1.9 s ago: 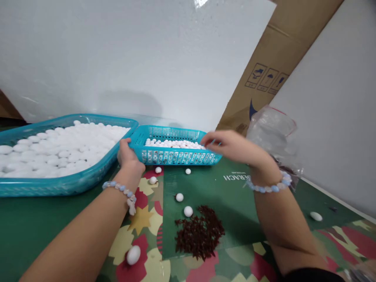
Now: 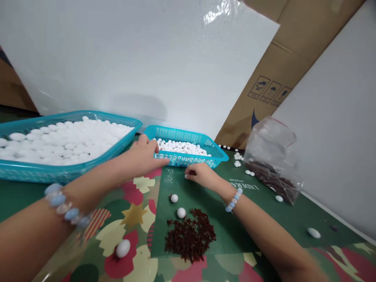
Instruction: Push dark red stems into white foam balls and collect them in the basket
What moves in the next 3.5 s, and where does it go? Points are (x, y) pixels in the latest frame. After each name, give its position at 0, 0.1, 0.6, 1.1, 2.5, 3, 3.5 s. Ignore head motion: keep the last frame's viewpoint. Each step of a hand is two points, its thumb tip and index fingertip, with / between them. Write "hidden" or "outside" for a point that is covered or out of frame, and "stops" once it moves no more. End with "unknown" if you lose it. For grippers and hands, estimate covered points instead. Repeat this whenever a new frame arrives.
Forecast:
white foam ball: (187, 176) (187, 168) (182, 160) hidden (181, 165) hidden hidden
left hand: (166, 158)/(157, 153) (165, 173)/(162, 157) (180, 154)/(178, 149) (181, 152)/(179, 150) (177, 154)/(180, 152) (175, 158)/(175, 146) unknown
right hand: (187, 176)/(184, 176) (187, 169)/(183, 169) (182, 162)/(180, 161) (183, 158)/(180, 162) (183, 166)/(182, 168) (196, 148)/(191, 141) (174, 209)/(167, 203)

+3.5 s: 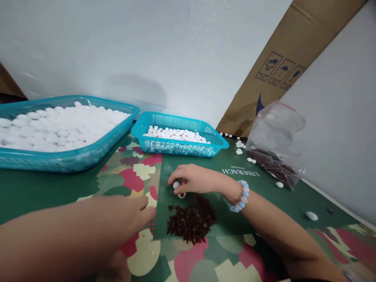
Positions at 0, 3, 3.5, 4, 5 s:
right hand: (174, 196)/(166, 190) (184, 208)/(176, 216) unknown

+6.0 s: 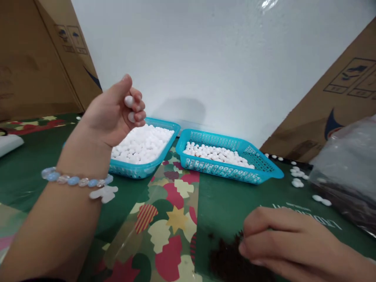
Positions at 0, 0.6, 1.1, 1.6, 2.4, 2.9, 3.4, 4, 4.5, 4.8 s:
white foam ball: (129, 101) hidden hidden (189, 138) hidden hidden hidden (201, 150) (207, 151) (214, 153)
white foam ball: (132, 117) (144, 126) (135, 122) hidden hidden hidden hidden (211, 158) (223, 156) (234, 160)
left hand: (127, 79)/(130, 102) (155, 98)/(150, 114) (147, 91)/(140, 109) (195, 141)/(195, 133) (143, 137)/(132, 139) (136, 154)/(134, 151) unknown

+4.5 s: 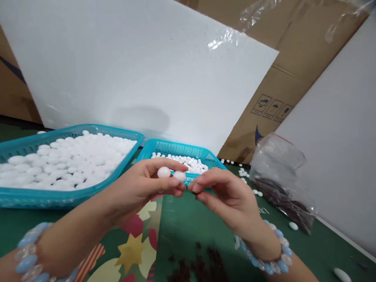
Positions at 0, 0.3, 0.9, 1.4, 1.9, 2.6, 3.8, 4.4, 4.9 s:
white foam ball: (164, 172) (169, 175) (173, 181) (174, 189) (172, 189) (178, 202) (172, 195) (96, 121) hidden
white foam ball: (179, 176) (188, 180) (192, 190) (194, 197) (194, 197) (196, 215) (194, 210) (212, 202) hidden
dark red stem: (194, 193) (197, 190) (202, 193) (204, 201) hidden hidden hidden hidden hidden
left hand: (185, 181)/(188, 172) (193, 182)/(195, 176) (195, 191)/(198, 193) (199, 198)/(197, 203) (196, 200)/(193, 205) (199, 219)/(196, 222) (195, 215)/(191, 215) (110, 124)/(107, 126) (105, 166)/(89, 171)
right hand: (198, 193)/(195, 185) (203, 192)/(207, 185) (203, 193)/(211, 186) (203, 195)/(218, 199) (200, 193)/(190, 200) (189, 215)/(200, 225) (202, 206)/(185, 217) (216, 211)/(209, 219) (178, 261)/(167, 248)

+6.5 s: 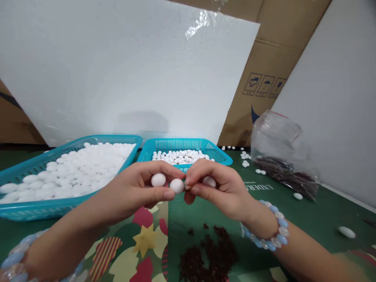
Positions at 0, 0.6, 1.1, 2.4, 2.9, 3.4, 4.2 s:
white foam ball: (158, 180) (161, 183) (165, 187) (107, 148) hidden hidden (70, 152)
white foam ball: (209, 183) (210, 184) (214, 185) (231, 172) hidden hidden (202, 188)
white foam ball: (177, 186) (180, 185) (183, 185) (210, 163) hidden hidden (194, 185)
left hand: (178, 191)/(184, 186) (182, 188)/(183, 188) (189, 187)/(189, 185) (120, 152)/(115, 158) (95, 182)/(84, 181) (94, 160)/(87, 171) (108, 147)/(81, 156)
right hand: (189, 189)/(190, 194) (192, 183)/(191, 192) (197, 180)/(194, 192) (213, 169)/(208, 165) (198, 227)/(188, 223) (190, 231)/(192, 235) (179, 193)/(182, 199)

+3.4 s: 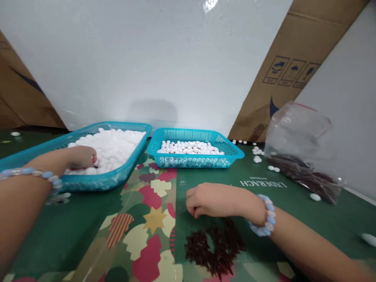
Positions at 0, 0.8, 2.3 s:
white foam ball: hidden (86, 131) (170, 146)
white foam ball: hidden (214, 174) (238, 163)
white foam ball: hidden (206, 171) (230, 154)
white foam ball: hidden (117, 141) (197, 135)
left hand: (107, 143)/(101, 153) (120, 129)/(96, 135) (199, 137)/(182, 158)
right hand: (196, 215)/(198, 219) (189, 178)/(192, 183) (209, 150)/(210, 159)

